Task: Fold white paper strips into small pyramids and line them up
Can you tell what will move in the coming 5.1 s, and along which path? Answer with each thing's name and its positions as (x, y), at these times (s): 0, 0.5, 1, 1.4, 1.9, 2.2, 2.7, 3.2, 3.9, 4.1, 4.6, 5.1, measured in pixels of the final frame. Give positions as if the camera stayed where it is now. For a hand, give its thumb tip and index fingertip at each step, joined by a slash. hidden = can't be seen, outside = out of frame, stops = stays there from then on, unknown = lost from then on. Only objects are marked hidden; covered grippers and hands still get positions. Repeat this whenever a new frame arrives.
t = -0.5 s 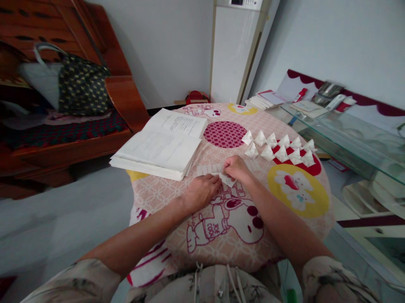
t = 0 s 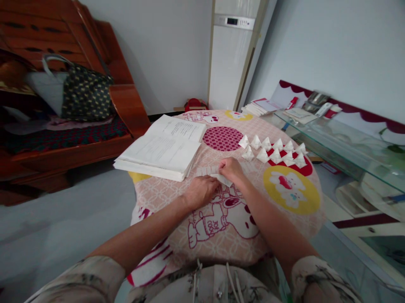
white folded paper: (221, 178) (226, 180) (228, 184) (227, 185) (225, 179) (229, 175) (225, 168) (227, 174) (228, 176) (228, 177) stops
left hand: (215, 189)/(216, 190) (213, 173)/(216, 173) (223, 178)/(224, 180) (222, 178)/(222, 180) (215, 174)/(214, 175) (208, 166)/(206, 169) (222, 174)/(216, 178) (222, 177)/(222, 179) (225, 180)/(219, 181) stops
right hand: (221, 171)/(219, 172) (229, 179)/(229, 178) (229, 179)/(230, 179) (229, 179)/(231, 183) (239, 177)/(239, 179) (244, 174)/(243, 177) (239, 168)/(237, 172) (232, 175)/(233, 179) (232, 175)/(232, 177) (232, 175)/(232, 178) (231, 179)/(232, 181) (232, 177)/(232, 173)

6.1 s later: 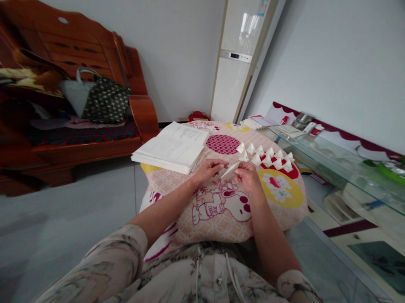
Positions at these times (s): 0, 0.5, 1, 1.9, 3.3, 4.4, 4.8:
left hand: (226, 166)/(228, 165) (230, 173)/(229, 168) (230, 172)/(225, 171) (230, 168)/(226, 169) (226, 165)/(228, 166) (229, 167)/(223, 172) (229, 168)/(223, 173)
right hand: (235, 170)/(235, 170) (232, 172)/(231, 170) (232, 167)/(233, 169) (232, 164)/(232, 169) (226, 168)/(230, 173) (226, 173)/(231, 176) (228, 174)/(230, 175)

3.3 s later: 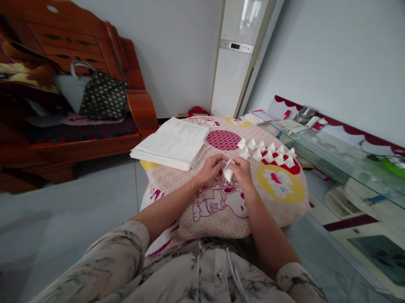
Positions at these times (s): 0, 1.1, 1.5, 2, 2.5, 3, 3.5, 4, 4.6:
left hand: (227, 161)/(228, 163) (230, 163)/(224, 168) (230, 164)/(224, 169) (231, 168)/(226, 171) (225, 161)/(221, 166) (228, 165)/(223, 169) (228, 161)/(224, 168) (225, 159)/(224, 160) (218, 150)/(223, 160)
right hand: (227, 164)/(231, 169) (227, 169)/(231, 172) (228, 171)/(230, 171) (227, 173)/(229, 173) (227, 170)/(227, 171) (225, 172)/(229, 175) (239, 158)/(238, 161) (232, 159)/(232, 155) (234, 164)/(235, 159)

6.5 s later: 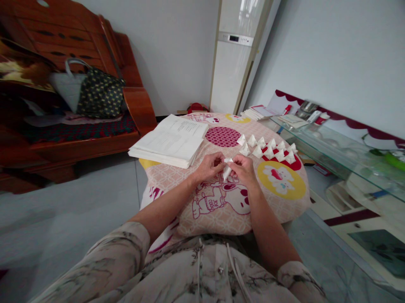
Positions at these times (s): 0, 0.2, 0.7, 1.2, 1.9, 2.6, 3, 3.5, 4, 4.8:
white folded paper: (227, 169) (227, 170) (226, 169) (224, 169) (228, 165) (218, 160) (218, 165) (220, 169) stops
left hand: (227, 164)/(223, 166) (227, 164)/(223, 166) (227, 158)/(226, 161) (228, 160)/(223, 164) (228, 161)/(220, 168) (220, 153)/(221, 151) (220, 159)/(219, 159) (224, 162)/(223, 164) stops
right hand: (227, 163)/(233, 167) (229, 162)/(234, 167) (228, 165)/(231, 166) (227, 165)/(229, 167) (234, 159)/(235, 162) (218, 170)/(218, 175) (222, 167)/(227, 175) (224, 165)/(227, 172) (224, 165)/(228, 172) (223, 165)/(230, 174)

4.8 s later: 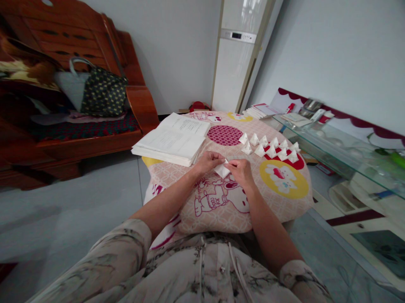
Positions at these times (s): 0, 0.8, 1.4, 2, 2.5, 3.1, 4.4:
white folded paper: (223, 169) (222, 170) (223, 164) (223, 162) (223, 163) (228, 165) (231, 165)
left hand: (227, 161)/(224, 164) (227, 163)/(224, 164) (223, 154)/(219, 158) (223, 153)/(220, 158) (223, 152)/(219, 157) (222, 149)/(225, 156) (230, 160)/(223, 165)
right hand: (225, 163)/(232, 172) (224, 164)/(230, 172) (233, 158)/(230, 157) (226, 160)/(227, 163) (229, 160)/(229, 166) (231, 161)/(232, 165) (234, 159)/(234, 163)

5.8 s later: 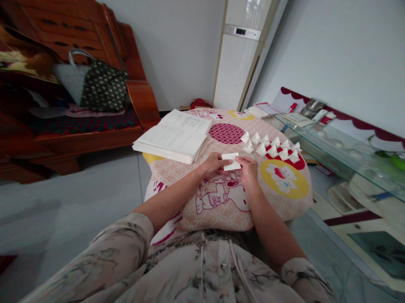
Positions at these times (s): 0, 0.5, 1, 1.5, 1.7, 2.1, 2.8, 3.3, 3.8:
left hand: (234, 162)/(230, 165) (234, 165)/(229, 167) (236, 165)/(230, 169) (238, 166)/(230, 170) (238, 166)/(228, 171) (238, 163)/(233, 166) (230, 157)/(224, 161) (225, 154)/(222, 160) (227, 155)/(224, 157)
right hand: (236, 157)/(237, 161) (238, 157)/(239, 159) (238, 158)/(239, 160) (236, 158)/(237, 162) (236, 158)/(237, 162) (234, 159)/(235, 162) (228, 160)/(229, 167) (234, 158)/(234, 165) (228, 170)/(230, 175)

